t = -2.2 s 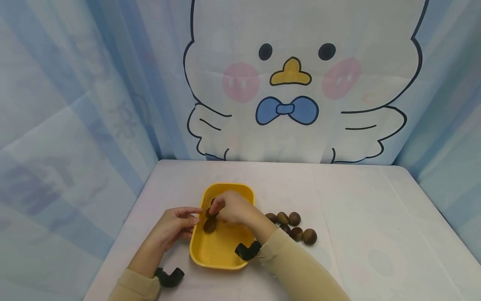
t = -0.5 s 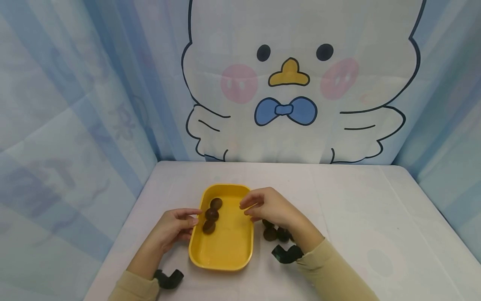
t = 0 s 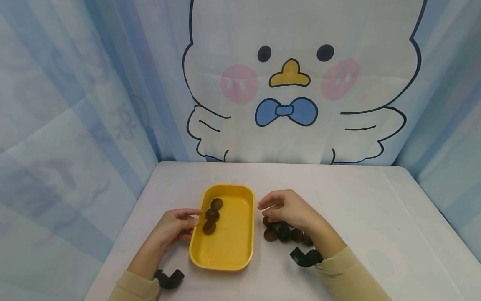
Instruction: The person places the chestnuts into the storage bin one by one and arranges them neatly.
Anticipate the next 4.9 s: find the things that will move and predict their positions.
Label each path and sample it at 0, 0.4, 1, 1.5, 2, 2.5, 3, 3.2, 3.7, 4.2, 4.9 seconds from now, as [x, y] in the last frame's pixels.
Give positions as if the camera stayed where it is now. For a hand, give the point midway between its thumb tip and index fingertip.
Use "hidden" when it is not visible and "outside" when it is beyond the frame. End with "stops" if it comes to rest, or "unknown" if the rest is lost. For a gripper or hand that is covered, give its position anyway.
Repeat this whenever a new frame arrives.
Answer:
round brown chestnut: [308, 239] [308, 239] [308, 239] [308, 239] [308, 240] [308, 241] [309, 239] [310, 238] [307, 234] [296, 229] [277, 223]
right hand: [264, 209] [278, 210] [294, 210] [303, 218] [306, 229] [306, 234] [308, 233] [309, 232] [306, 229] [295, 224] [278, 219]

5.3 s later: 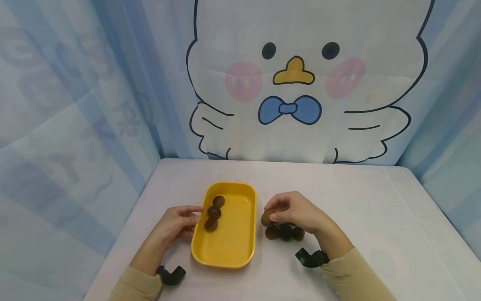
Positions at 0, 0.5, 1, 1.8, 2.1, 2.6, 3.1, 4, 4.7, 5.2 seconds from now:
round brown chestnut: [268, 218] [250, 219] [235, 220] [211, 226] [209, 229] [209, 232] stops
right hand: [268, 214] [251, 214] [235, 215] [211, 222] [209, 226] [208, 230] [210, 231] [225, 213] [247, 204] [274, 199]

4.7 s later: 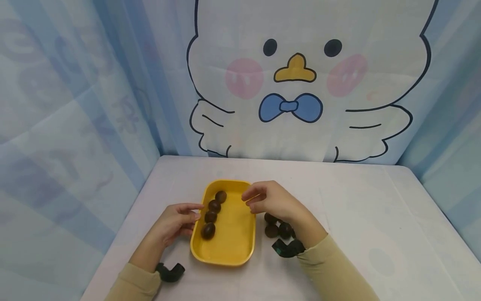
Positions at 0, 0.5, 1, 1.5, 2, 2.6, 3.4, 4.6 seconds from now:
small brown chestnut: [298, 231] [298, 231] [298, 231] [298, 231] [298, 231] [298, 235] [297, 229] [253, 213]
right hand: [247, 202] [274, 197] [290, 203] [298, 213] [298, 225] [297, 232] [297, 226] [255, 211]

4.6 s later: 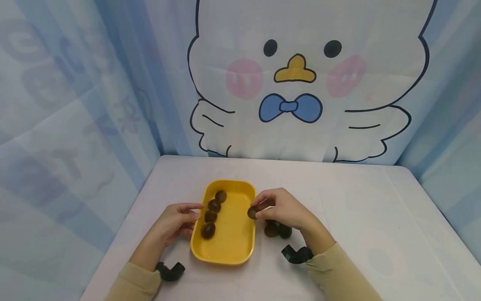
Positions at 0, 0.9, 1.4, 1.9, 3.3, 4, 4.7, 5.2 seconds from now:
small brown chestnut: [253, 212] [230, 214] [214, 222] [207, 231] [206, 250] stops
right hand: [255, 211] [231, 212] [216, 219] [208, 228] [208, 248] [210, 242] [223, 232] [240, 225]

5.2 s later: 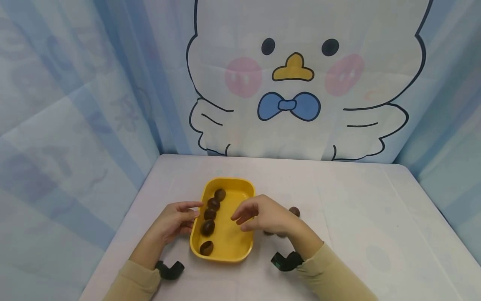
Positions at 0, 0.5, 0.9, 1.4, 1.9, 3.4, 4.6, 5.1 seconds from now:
reddish-brown chestnut: [294, 212] [294, 212] [294, 212] [294, 212] [294, 212] [298, 216] [292, 207] [286, 204]
right hand: [239, 223] [259, 219] [274, 217] [289, 210] [298, 208] [295, 214] [291, 206] [284, 202]

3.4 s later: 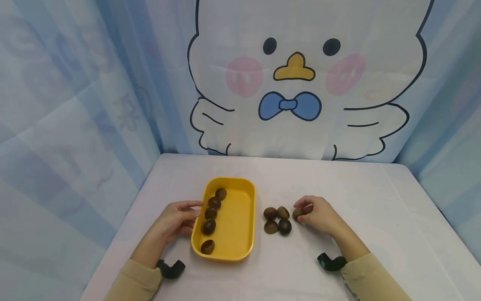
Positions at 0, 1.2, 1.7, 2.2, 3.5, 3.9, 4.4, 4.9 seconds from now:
reddish-brown chestnut: [298, 215] [293, 206] [287, 203] [276, 199] [245, 192] [236, 189] [227, 185] [225, 191]
right hand: [296, 213] [292, 205] [285, 201] [276, 197] [244, 190] [235, 187] [226, 185] [225, 190]

